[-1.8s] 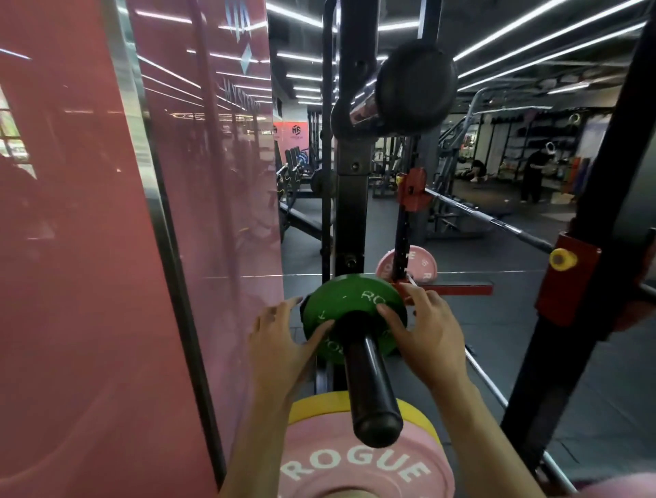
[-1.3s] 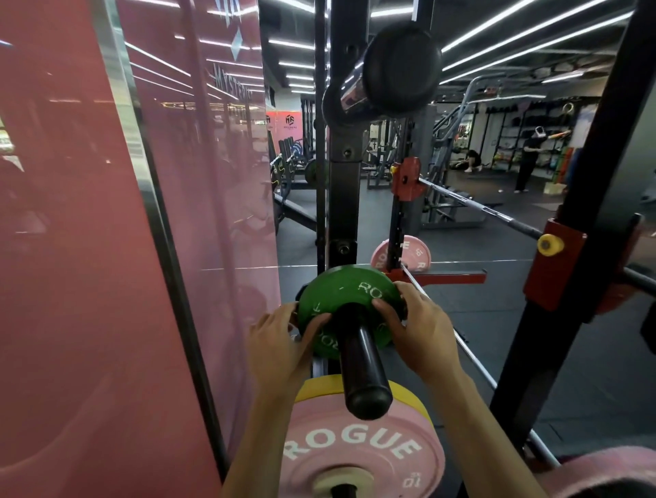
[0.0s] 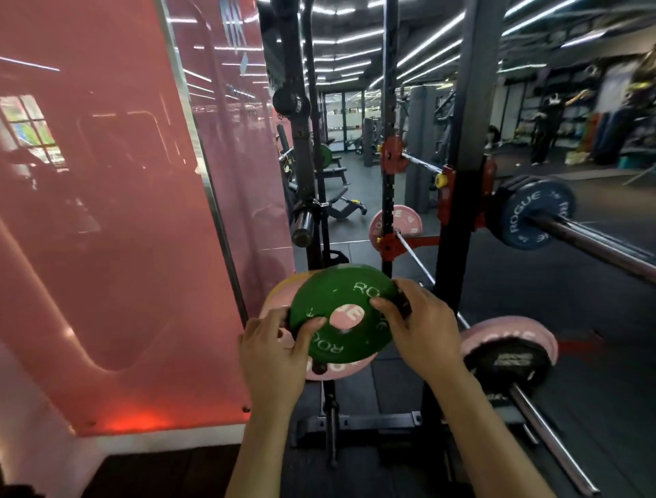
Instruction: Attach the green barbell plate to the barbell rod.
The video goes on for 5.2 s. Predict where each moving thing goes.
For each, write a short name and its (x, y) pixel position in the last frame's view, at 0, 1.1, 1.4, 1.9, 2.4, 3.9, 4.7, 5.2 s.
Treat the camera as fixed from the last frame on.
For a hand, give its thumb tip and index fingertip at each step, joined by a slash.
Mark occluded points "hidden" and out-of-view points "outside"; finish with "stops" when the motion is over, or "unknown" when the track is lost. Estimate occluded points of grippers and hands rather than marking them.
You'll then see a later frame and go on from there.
small green Rogue plate: (346, 315) outside outside outside outside (530, 220) stops
left hand: (322, 322)/(298, 322) outside outside outside/(648, 277) outside/(627, 272) (541, 210)/(506, 210) (655, 255)/(611, 248) outside
right hand: (379, 298)/(390, 284) outside outside outside outside (566, 211)/(579, 204) outside outside

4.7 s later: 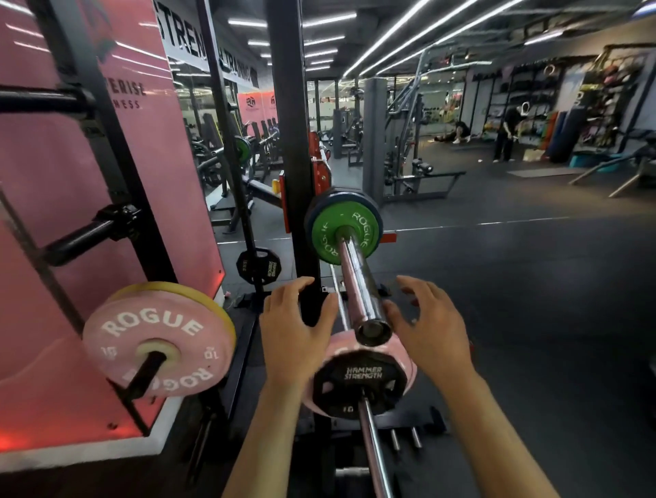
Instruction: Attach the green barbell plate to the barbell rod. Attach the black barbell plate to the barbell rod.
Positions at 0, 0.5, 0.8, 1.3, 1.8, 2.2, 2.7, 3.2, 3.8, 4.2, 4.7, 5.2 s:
left hand: (332, 295)/(314, 282) (349, 448)/(331, 390) (489, 493)/(449, 416) outside outside outside/(653, 292) outside outside (627, 175)/(615, 172) (594, 160)/(581, 159) (534, 150)/(525, 151) (505, 146)/(497, 145)
right hand: (388, 305)/(400, 280) (431, 432)/(452, 384) (570, 485)/(603, 427) outside outside outside outside outside (654, 176)/outside (611, 162)/(616, 157) (548, 150)/(551, 147) (514, 146)/(515, 143)

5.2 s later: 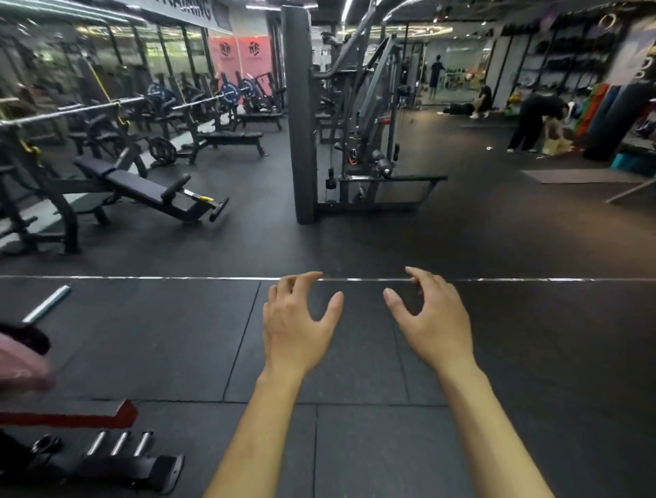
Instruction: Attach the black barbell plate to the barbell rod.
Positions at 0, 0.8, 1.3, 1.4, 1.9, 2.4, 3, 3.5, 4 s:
left hand: (339, 293)/(322, 273) (250, 163)/(237, 158) (219, 146)/(207, 144) (210, 142)/(199, 140) (160, 131)/(149, 132) (111, 126)/(98, 126) (27, 127)/(10, 128) outside outside
right hand: (390, 290)/(408, 267) (274, 162)/(281, 153) (235, 144)/(238, 137) (225, 141)/(227, 134) (171, 136)/(172, 131) (118, 131)/(117, 127) (35, 131)/(28, 126) outside outside

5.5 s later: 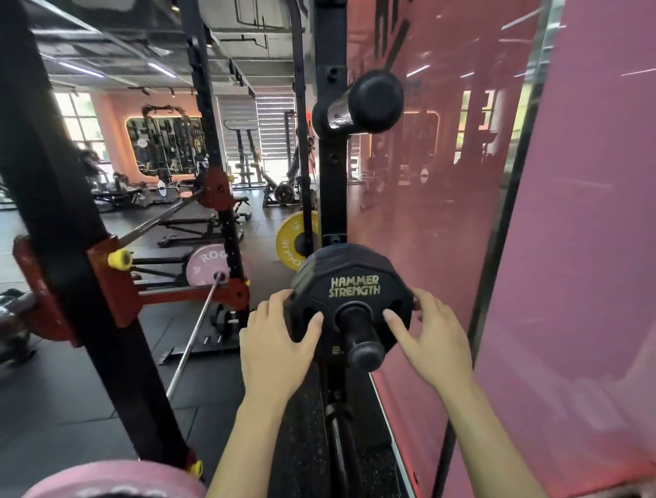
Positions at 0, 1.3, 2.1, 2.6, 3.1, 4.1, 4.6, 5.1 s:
black 2.5 kg Hammer Strength plate: (352, 311) (369, 378) outside hidden outside outside outside outside
left hand: (317, 312)/(293, 294) (313, 387)/(295, 361) outside unknown
right hand: (389, 311)/(407, 291) (430, 367)/(436, 342) outside unknown

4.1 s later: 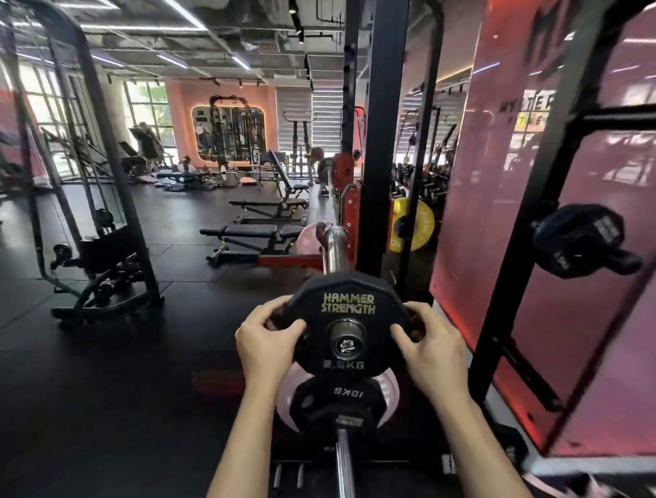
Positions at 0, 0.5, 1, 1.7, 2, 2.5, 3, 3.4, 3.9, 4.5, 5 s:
black 2.5 kg Hammer Strength plate: (346, 331) (348, 324) (348, 322) (338, 276) (337, 264) (338, 249) (338, 243) stops
left hand: (300, 324)/(298, 299) (309, 329)/(278, 302) (326, 317)/(293, 291) (326, 264)/(298, 253) (324, 253)/(298, 243) (323, 239)/(302, 232) (323, 233)/(300, 226) (316, 239)/(298, 230) (312, 262)/(292, 252) (291, 324)/(268, 304) (302, 401)/(271, 362)
right hand: (392, 325)/(400, 308) (395, 330)/(419, 303) (383, 321)/(414, 289) (365, 260)/(385, 247) (359, 248)/(377, 240) (354, 234)/(378, 230) (353, 229)/(379, 223) (358, 237)/(379, 226) (366, 253)/(383, 237) (369, 334)/(392, 307) (422, 433)/(456, 387)

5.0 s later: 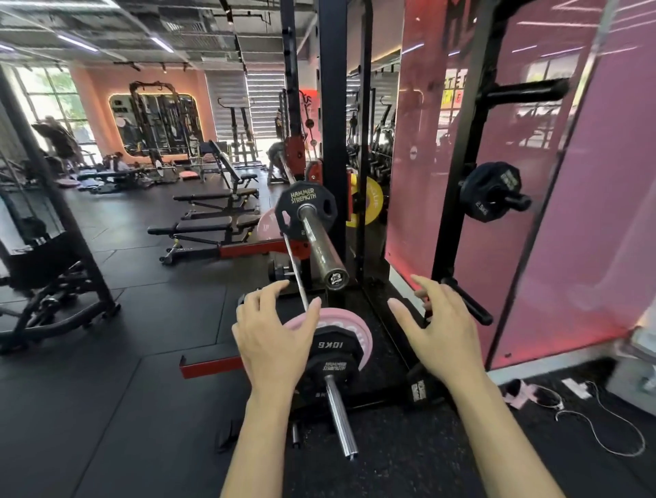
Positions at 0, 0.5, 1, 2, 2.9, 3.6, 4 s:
black 2.5 kg Hammer Strength plate: (491, 192) (491, 192) (491, 192) (491, 192) (482, 197) (492, 202) (520, 215)
left hand: (316, 301)/(288, 284) (512, 383)/(470, 348) (643, 314)/(593, 286) (531, 204)/(509, 196) (480, 181)/(472, 169) (486, 189)/(480, 175) (517, 201)/(506, 190)
right hand: (395, 303)/(412, 276) (646, 395)/outside outside (579, 205)/(589, 197) (511, 200)/(517, 195) (527, 195)/(533, 189) (561, 199)/(562, 187)

